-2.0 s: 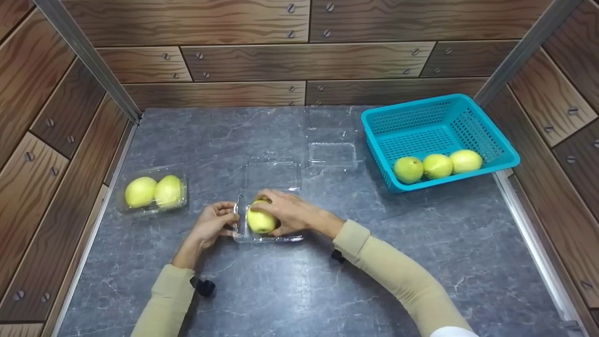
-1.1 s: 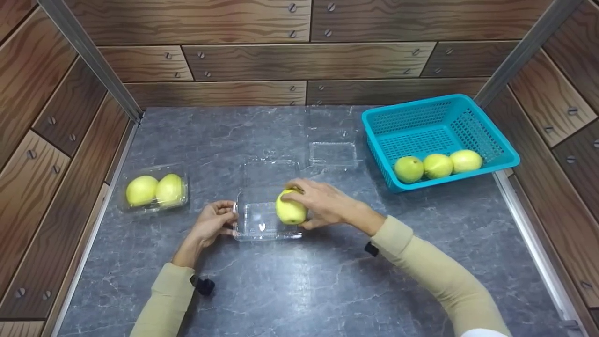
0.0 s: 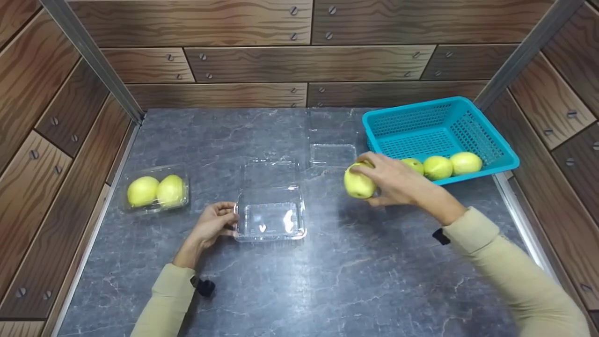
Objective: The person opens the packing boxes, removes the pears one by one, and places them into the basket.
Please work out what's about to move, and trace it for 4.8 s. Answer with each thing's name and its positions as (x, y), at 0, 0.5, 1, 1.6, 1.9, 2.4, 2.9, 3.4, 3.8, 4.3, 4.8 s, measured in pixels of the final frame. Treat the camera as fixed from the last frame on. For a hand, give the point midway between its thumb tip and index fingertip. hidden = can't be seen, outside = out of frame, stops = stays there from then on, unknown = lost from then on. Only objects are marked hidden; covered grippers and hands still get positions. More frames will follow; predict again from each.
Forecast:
yellow-green pear: (360, 181) (382, 164) (397, 151) (395, 149) (393, 150) stops
right hand: (365, 191) (386, 173) (400, 159) (399, 157) (397, 158) (393, 158) (393, 160) (394, 158) (394, 154) (386, 157) (356, 179)

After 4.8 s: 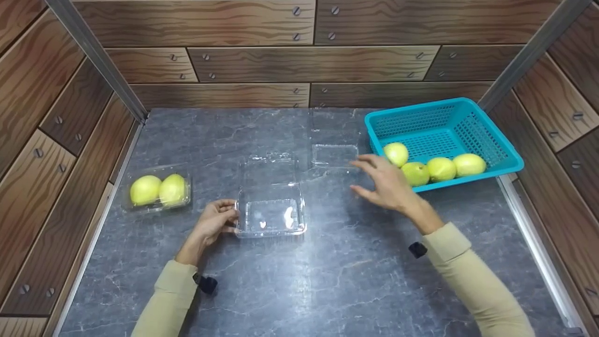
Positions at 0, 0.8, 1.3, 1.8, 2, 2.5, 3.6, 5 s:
clear plastic clamshell box: (271, 199) (271, 198) (272, 196) (273, 194) (272, 193) (273, 191) (273, 183) (273, 166)
left hand: (250, 213) (250, 211) (250, 209) (249, 207) (248, 205) (264, 210) (280, 219) (276, 196)
right hand: (357, 180) (318, 217) (307, 227) (306, 229) (306, 227) (306, 224) (305, 216) (303, 195)

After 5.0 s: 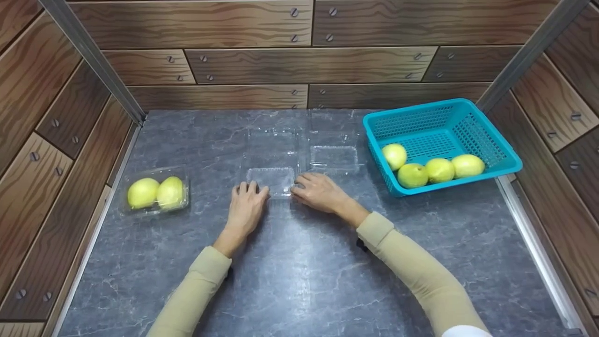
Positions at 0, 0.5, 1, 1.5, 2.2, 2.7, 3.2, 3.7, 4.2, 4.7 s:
clear plastic clamshell box: (271, 168) (271, 160) (272, 152) (272, 146) (274, 143) stops
left hand: (275, 197) (275, 188) (275, 181) (276, 173) (277, 169) (276, 167) (260, 175) (228, 186) (196, 196) (187, 201)
right hand: (302, 197) (301, 187) (299, 181) (300, 173) (300, 168) (304, 165) (334, 173) (370, 183) (395, 190) (403, 191)

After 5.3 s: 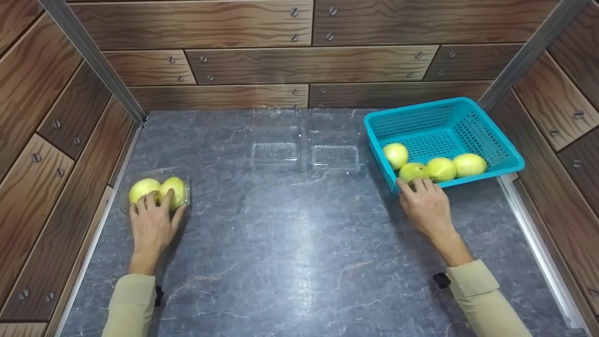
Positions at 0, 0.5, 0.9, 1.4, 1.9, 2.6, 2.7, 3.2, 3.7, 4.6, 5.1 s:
clear clamshell box with two pears: (157, 193) (158, 193) (162, 194) (173, 195) (185, 197) (201, 200) (203, 200) (214, 202) (224, 205) (245, 207) (256, 206)
left hand: (192, 202) (195, 203) (199, 204) (208, 206) (221, 209) (236, 214) (238, 215) (248, 220) (257, 224) (276, 228) (286, 228)

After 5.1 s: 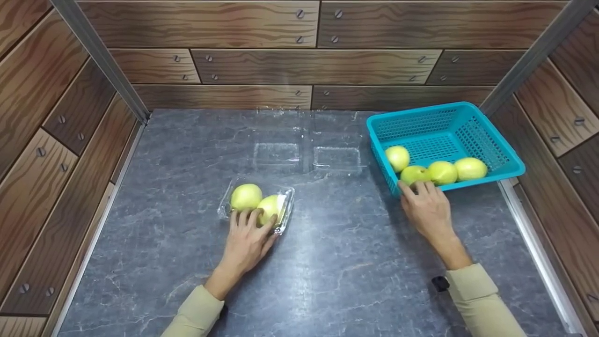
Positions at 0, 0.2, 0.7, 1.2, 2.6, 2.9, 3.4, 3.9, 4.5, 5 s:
clear clamshell box with two pears: (257, 205) (263, 205) (275, 206) (283, 206) stops
left hand: (288, 228) (292, 228) (303, 231) (309, 233) (257, 217) (259, 220) (268, 227) (274, 227) (278, 229) (280, 228)
right hand: (408, 191) (407, 190) (407, 190) (407, 190) (355, 211) (345, 215) (332, 218) (326, 220) stops

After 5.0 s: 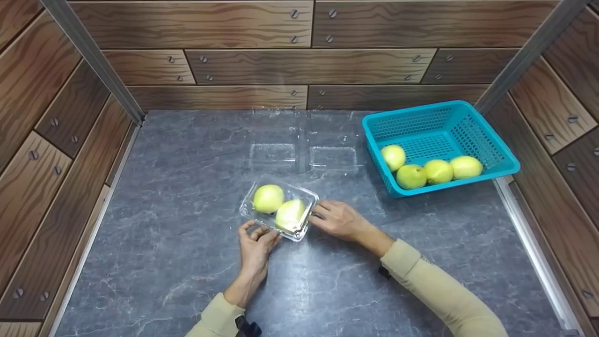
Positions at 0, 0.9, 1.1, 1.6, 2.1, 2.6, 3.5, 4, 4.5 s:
right hand: (320, 220) (314, 234) (312, 235) (310, 235) (309, 239) (313, 236) (314, 232) (316, 231) (314, 220)

